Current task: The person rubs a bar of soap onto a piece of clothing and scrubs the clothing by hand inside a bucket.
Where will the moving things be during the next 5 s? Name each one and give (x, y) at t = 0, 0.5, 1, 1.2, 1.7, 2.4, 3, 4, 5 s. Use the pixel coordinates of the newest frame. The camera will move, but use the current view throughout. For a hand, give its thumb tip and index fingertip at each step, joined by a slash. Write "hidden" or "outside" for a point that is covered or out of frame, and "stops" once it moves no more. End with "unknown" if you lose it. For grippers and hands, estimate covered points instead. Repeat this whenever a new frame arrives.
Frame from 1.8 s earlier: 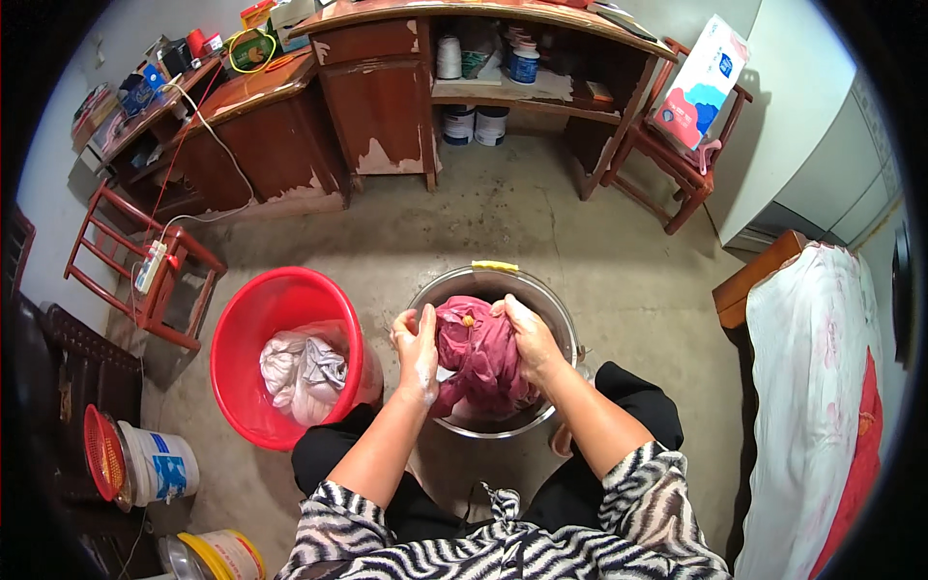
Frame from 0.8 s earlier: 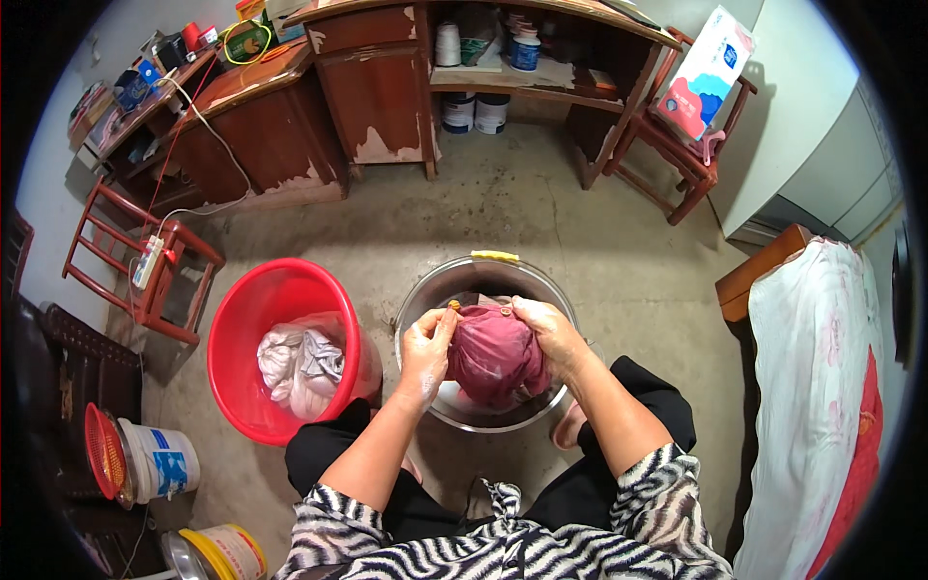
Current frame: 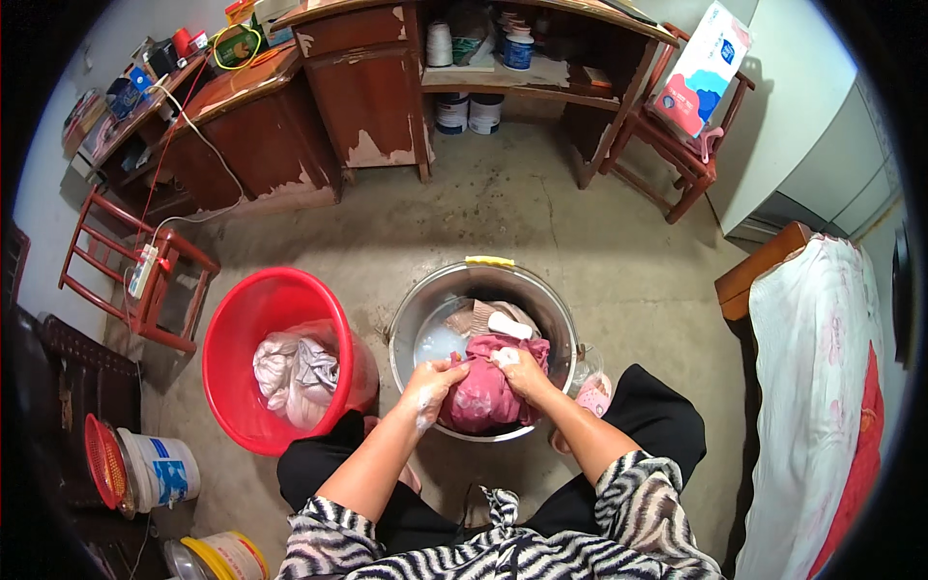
pink garment: (489, 386) (484, 382) (481, 392) (484, 392) (480, 393) (485, 384) (508, 379) (504, 370) (483, 381)
white soap bar: (509, 326) (498, 323) (462, 357) (476, 350) (464, 364) (502, 330) stops
left hand: (467, 364)/(468, 365) (455, 355)/(458, 353) (445, 356)/(455, 358) (449, 362)/(459, 362) (451, 359)/(463, 360) (449, 343)/(460, 349) (432, 337)/(459, 345) (415, 330)/(433, 352) (434, 321)/(446, 349)
right hand: (495, 354)/(492, 356) (505, 336)/(511, 320) (480, 355)/(481, 345) (485, 357)/(489, 351) (480, 359)/(484, 354) (472, 336)/(478, 349) (447, 360)/(464, 364) (432, 380)/(442, 378) (474, 321)/(464, 331)

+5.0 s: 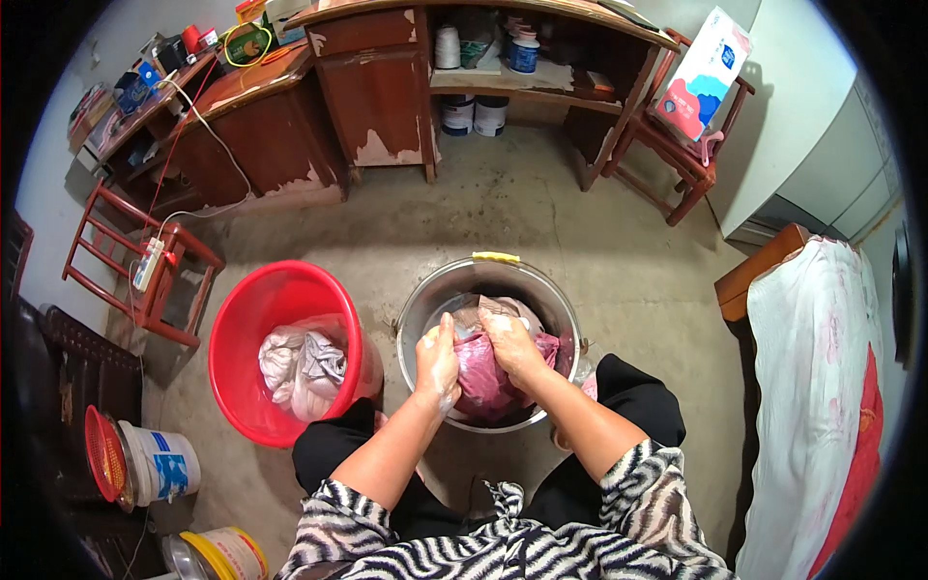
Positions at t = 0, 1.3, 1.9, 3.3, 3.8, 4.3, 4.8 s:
pink garment: (489, 373) (499, 376) (481, 384) (520, 361) (521, 371) (523, 363) (516, 362)
left hand: (442, 314)/(453, 341) (436, 345)/(448, 365) (408, 345)/(410, 339) (441, 321)/(463, 342) (456, 321)/(473, 339) (445, 321)/(457, 337) (432, 324)/(445, 339)
right hand: (481, 314)/(470, 324) (463, 352)/(469, 363) (451, 350)/(452, 348) (457, 349)/(464, 354) (469, 331)/(478, 338) (450, 345)/(461, 346) (439, 356)/(445, 354)

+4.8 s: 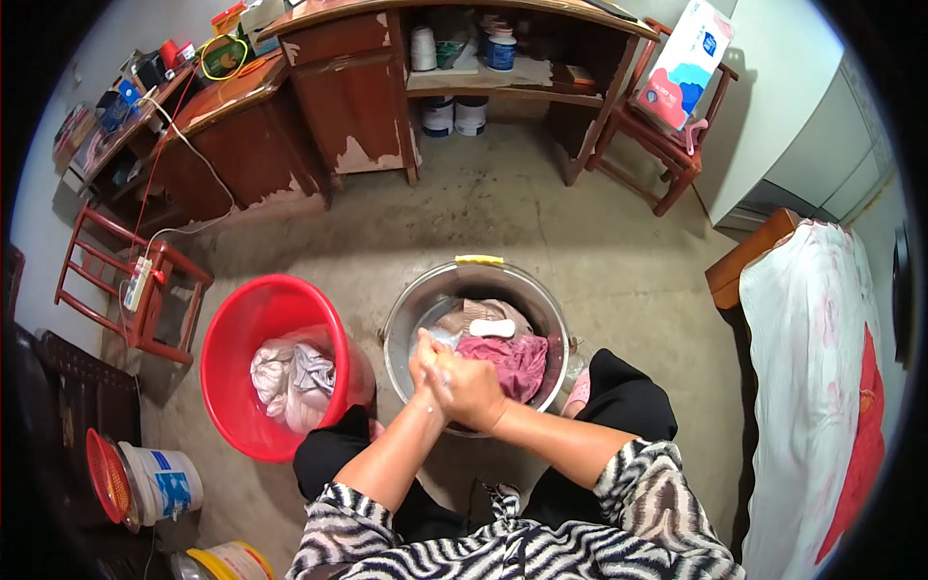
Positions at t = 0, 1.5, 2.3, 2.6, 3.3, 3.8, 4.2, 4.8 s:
pink garment: (508, 364) (513, 365) (526, 368) (510, 364) (517, 361) (509, 362) (487, 376) (471, 361)
left hand: (423, 330)/(436, 345) (428, 335)/(448, 345) (432, 327)/(447, 348) (421, 325)/(435, 349) (423, 314)/(438, 337) (426, 324)/(436, 353) (474, 345)/(468, 354) (414, 322)/(427, 324)
right hand: (429, 363)/(436, 360) (441, 351)/(450, 356) (445, 343)/(454, 343) (432, 358)/(443, 359) (445, 347)/(452, 348) (427, 377)/(437, 372) (487, 299)/(480, 322) (493, 339)/(481, 320)

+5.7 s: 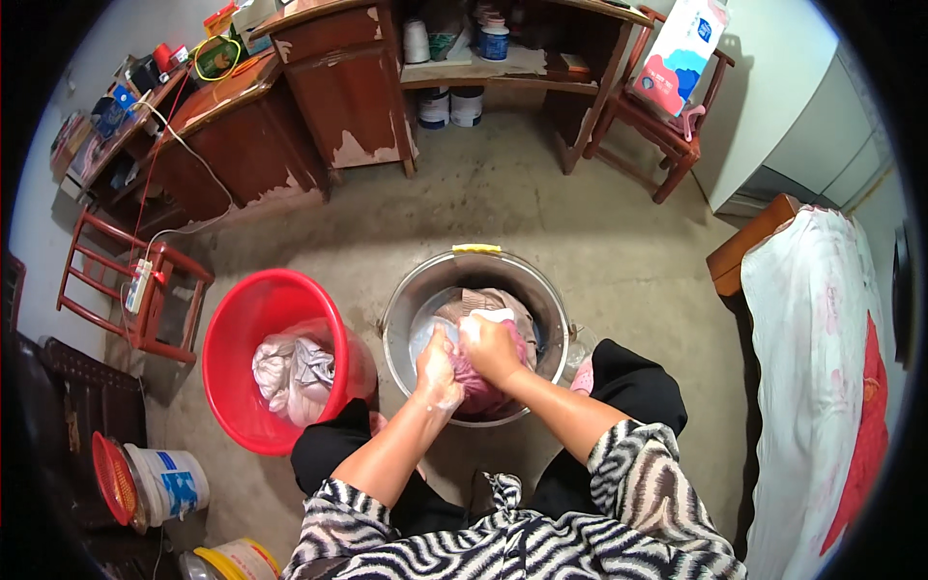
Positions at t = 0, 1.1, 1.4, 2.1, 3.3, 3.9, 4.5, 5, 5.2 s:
pink garment: (478, 373) (478, 375) (466, 367) (493, 353) (461, 350) (493, 367) (496, 361) (492, 366) (466, 376)
left hand: (435, 321)/(444, 342) (440, 317)/(455, 325) (421, 313)/(427, 313) (416, 316)/(433, 338) (408, 310)/(423, 316) (418, 325)/(429, 331) (426, 319)/(437, 324) (414, 327)/(429, 337) (434, 320)/(448, 338)
right hand: (459, 331)/(465, 332) (461, 317)/(471, 326) (472, 353)/(472, 346) (433, 351)/(441, 348) (480, 324)/(471, 301) (430, 353)/(442, 354) (440, 345)/(436, 343) (427, 357)/(436, 358) (458, 324)/(464, 332)

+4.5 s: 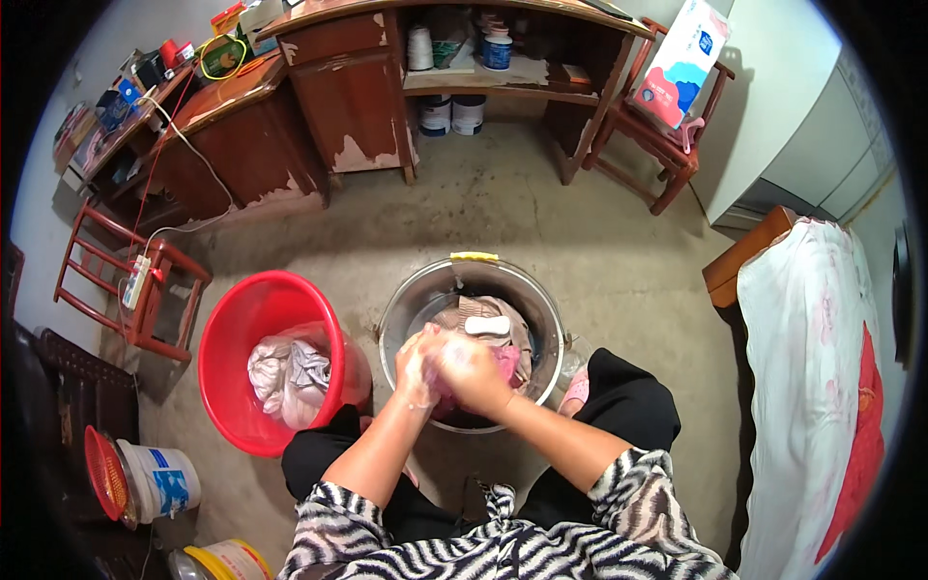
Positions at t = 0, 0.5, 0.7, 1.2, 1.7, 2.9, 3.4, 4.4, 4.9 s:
pink garment: (490, 368) (486, 373) (460, 382) (455, 361) (441, 364) (467, 371) (458, 388) (445, 346) (450, 352)
left hand: (422, 325)/(433, 331) (410, 333)/(424, 343) (429, 326)/(443, 345) (424, 323)/(427, 318) (411, 326)/(426, 334) (411, 331)/(425, 343) (421, 332)/(437, 340) (396, 323)/(392, 287) (422, 322)/(427, 316)
right hand: (435, 350)/(431, 348) (422, 363)/(431, 364) (453, 330)/(459, 339) (464, 355)/(464, 332) (436, 362)/(434, 339) (409, 374)/(416, 366) (433, 348)/(444, 346) (476, 332)/(474, 326) (465, 333)/(455, 319)

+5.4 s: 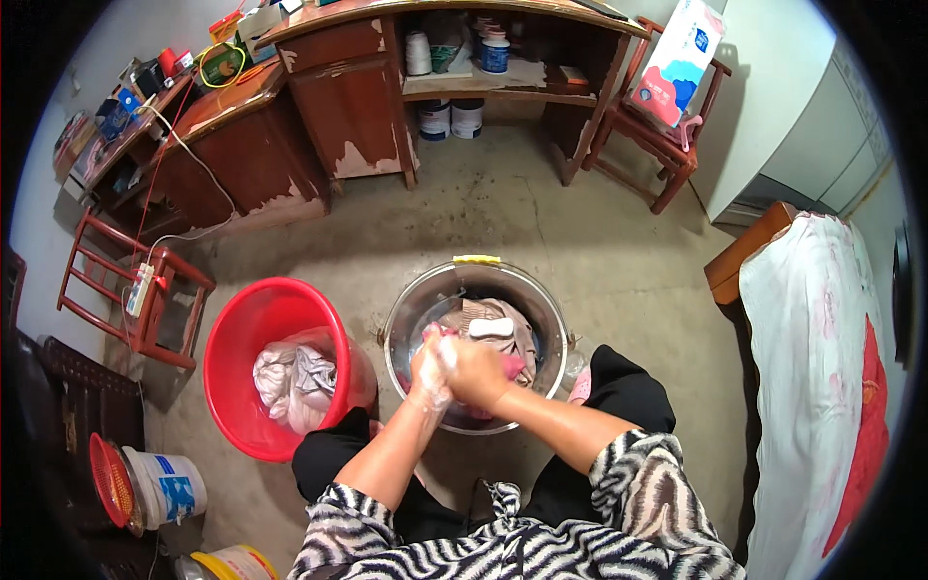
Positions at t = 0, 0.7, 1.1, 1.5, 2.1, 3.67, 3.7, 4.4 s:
pink garment: (486, 370) (455, 361) (480, 365) (450, 368) (441, 365) (465, 369) (464, 370) (472, 369)
left hand: (428, 328)/(443, 340) (398, 317)/(414, 316) (411, 330)/(427, 347) (392, 308)/(413, 319) (384, 312)/(399, 314) (453, 354)/(457, 339) (453, 355)/(457, 340) (450, 352)/(450, 347)
right hand: (435, 359)/(441, 356) (467, 337)/(459, 325) (425, 369)/(432, 364) (449, 345)/(445, 338) (448, 354)/(449, 347) (467, 334)/(472, 326) (466, 337)/(469, 326) (473, 333)/(473, 332)

